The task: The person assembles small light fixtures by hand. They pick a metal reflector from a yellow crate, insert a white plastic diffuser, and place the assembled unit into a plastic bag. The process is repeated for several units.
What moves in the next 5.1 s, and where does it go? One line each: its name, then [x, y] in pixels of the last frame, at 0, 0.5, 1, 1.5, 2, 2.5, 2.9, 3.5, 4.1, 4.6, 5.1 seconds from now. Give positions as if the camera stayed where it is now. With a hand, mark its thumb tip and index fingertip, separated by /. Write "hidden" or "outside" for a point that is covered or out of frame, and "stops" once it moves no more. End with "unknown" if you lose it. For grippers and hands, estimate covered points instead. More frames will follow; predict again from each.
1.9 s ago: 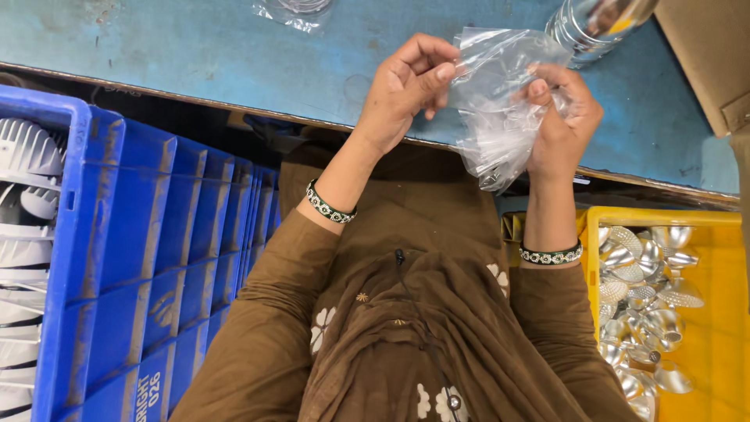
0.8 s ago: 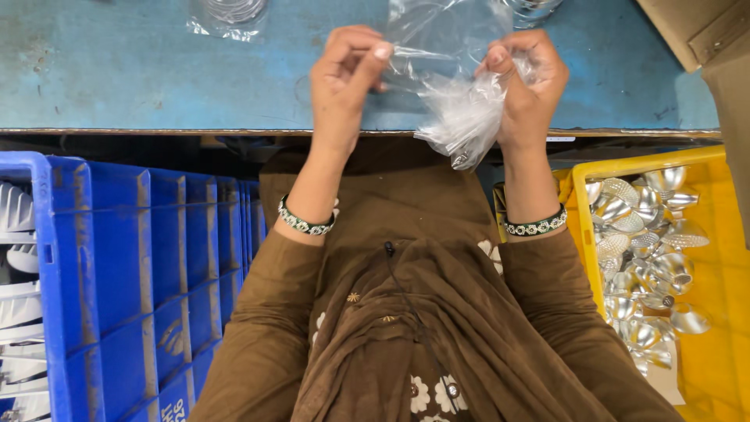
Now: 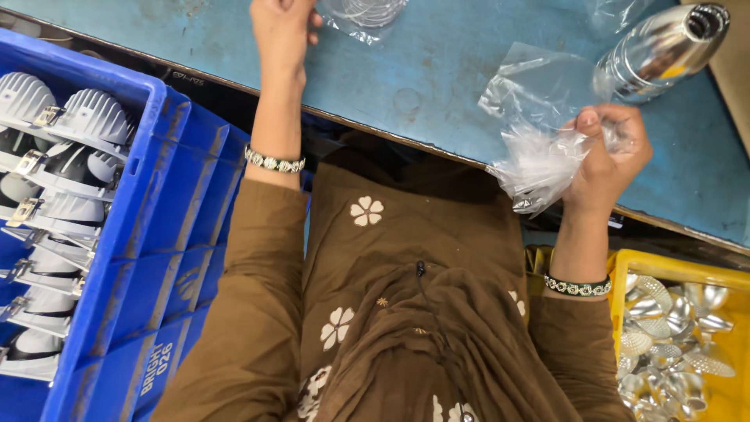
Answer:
bunch of clear plastic bags: [543, 147] [537, 144] [533, 145] [574, 143] [574, 130] [567, 123] [550, 134] [552, 136] [541, 138] [550, 134] [691, 9]
right hand: [584, 111]/[589, 116] [576, 113]/[582, 118] [572, 120]/[581, 116] [600, 118]/[598, 119] [625, 111]/[621, 80] [641, 319]/[640, 226] outside outside outside outside [723, 146]/[717, 142]

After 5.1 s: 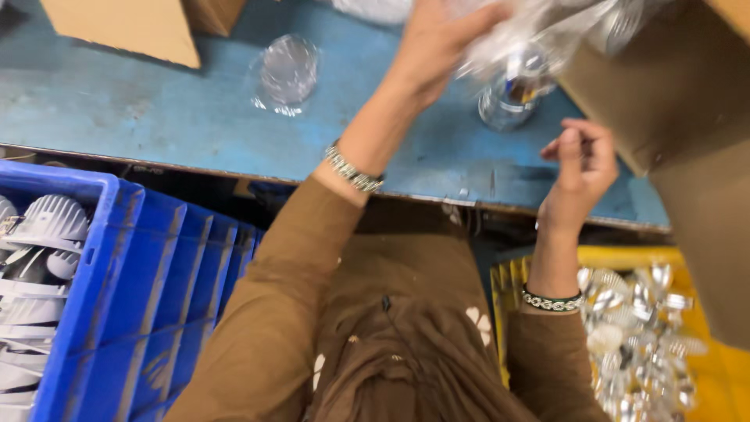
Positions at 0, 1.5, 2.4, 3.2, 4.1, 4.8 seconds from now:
left hand: [497, 20]/outside outside unknown
right hand: [565, 131]/[564, 128] [552, 121]/[549, 120] [532, 116]/[531, 114] [532, 114]/[530, 119] [524, 125]/[525, 128] [524, 123]/[524, 128]

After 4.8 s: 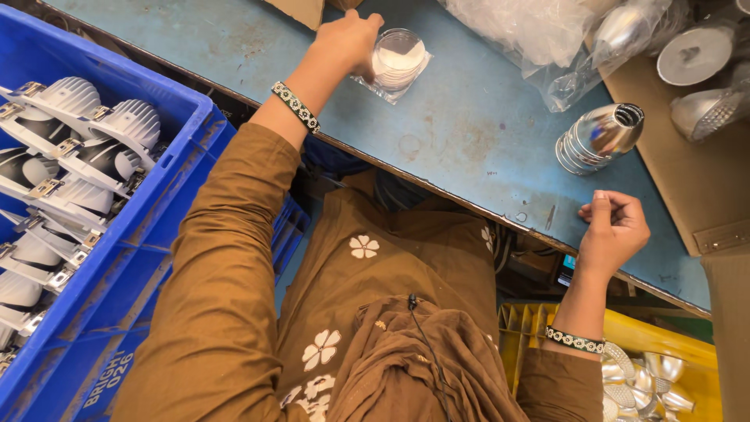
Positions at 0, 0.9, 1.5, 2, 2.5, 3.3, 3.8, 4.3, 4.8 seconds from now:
left hand: [365, 86]/[374, 20] [399, 77]/[404, 16] [397, 94]/[416, 16] [392, 86]/[410, 31] [403, 100]/[436, 34] unknown
right hand: [601, 192]/[599, 196] [601, 193]/[599, 197] [600, 195]/[599, 199] [599, 191]/[598, 196] [599, 192]/[598, 197] [603, 191]/[601, 196] [603, 191]/[602, 196] [608, 193]/[606, 199] [599, 144]/[628, 124]

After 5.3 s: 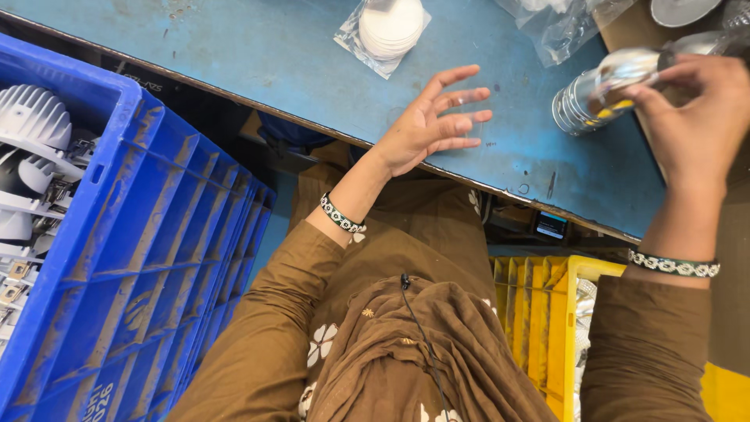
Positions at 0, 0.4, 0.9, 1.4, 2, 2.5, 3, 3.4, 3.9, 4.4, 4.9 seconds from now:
clear round lens disc: [458, 110] [473, 110] [490, 132] [485, 122] [497, 132] [497, 134] [492, 138] [494, 138] [496, 140] [503, 132] [517, 135]
silver metal reflector cup: [639, 73] [565, 87] [523, 61] [540, 99] [522, 138] [514, 138] [509, 140] [511, 140] [510, 144] [518, 137] [520, 136]
left hand: [463, 125]/[468, 71] [477, 121]/[463, 97] [501, 166]/[502, 103] [490, 156]/[495, 88] [491, 165]/[503, 105] [490, 173]/[501, 115] [490, 175]/[497, 116] [491, 177]/[500, 117] [495, 176]/[504, 114] [503, 170]/[509, 105] [502, 157]/[549, 129]
right hand: [635, 98]/[669, 80] [586, 124]/[584, 109] [555, 65]/[542, 60] [562, 117]/[551, 113] [518, 163]/[532, 157] [507, 164]/[523, 156] [504, 165]/[519, 158] [506, 166]/[519, 157] [506, 166]/[519, 158] [514, 160]/[529, 147] [526, 154]/[547, 114]

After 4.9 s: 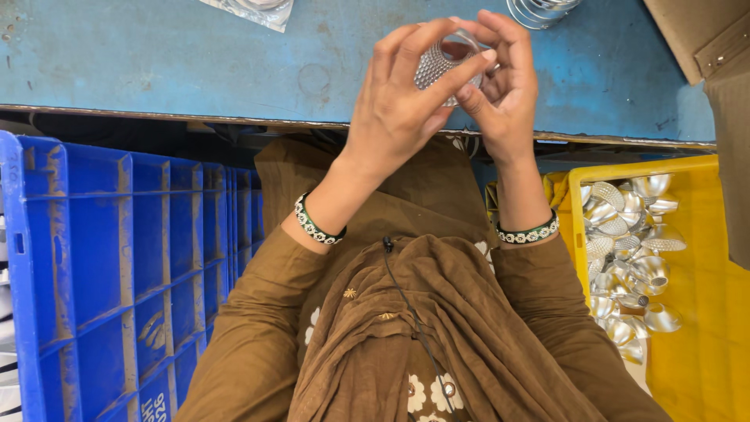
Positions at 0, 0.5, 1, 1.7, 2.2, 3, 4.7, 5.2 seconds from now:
clear round lens disc: [449, 68] [462, 66] [463, 71] [465, 80] [450, 82] [457, 96] hidden hidden
silver metal reflector cup: [452, 68] [463, 62] [465, 61] [464, 70] [450, 72] [458, 86] hidden hidden
left hand: [442, 97]/[481, 55] [460, 98]/[487, 43] [449, 86]/[447, 22] [450, 99]/[447, 26] [439, 85]/[446, 45] [447, 94]/[456, 57] outside unknown
right hand: [461, 94]/[487, 22] [472, 72]/[486, 19] [470, 79]/[497, 25] [483, 74]/[492, 50] [458, 85]/[478, 38] [466, 87]/[476, 60] [579, 49]/outside unknown

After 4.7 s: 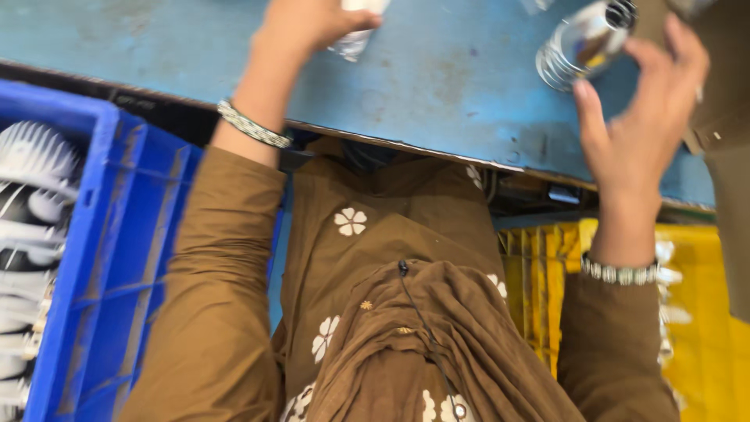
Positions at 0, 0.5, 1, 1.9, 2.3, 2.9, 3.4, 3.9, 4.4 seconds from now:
clear round lens disc: hidden hidden hidden [474, 103] [471, 107] [476, 110] [478, 108] [493, 112] [484, 125]
silver metal reflector cup: [602, 28] [590, 46] [580, 62] [492, 91] [491, 97] [494, 92] [487, 92] [502, 87] [487, 99]

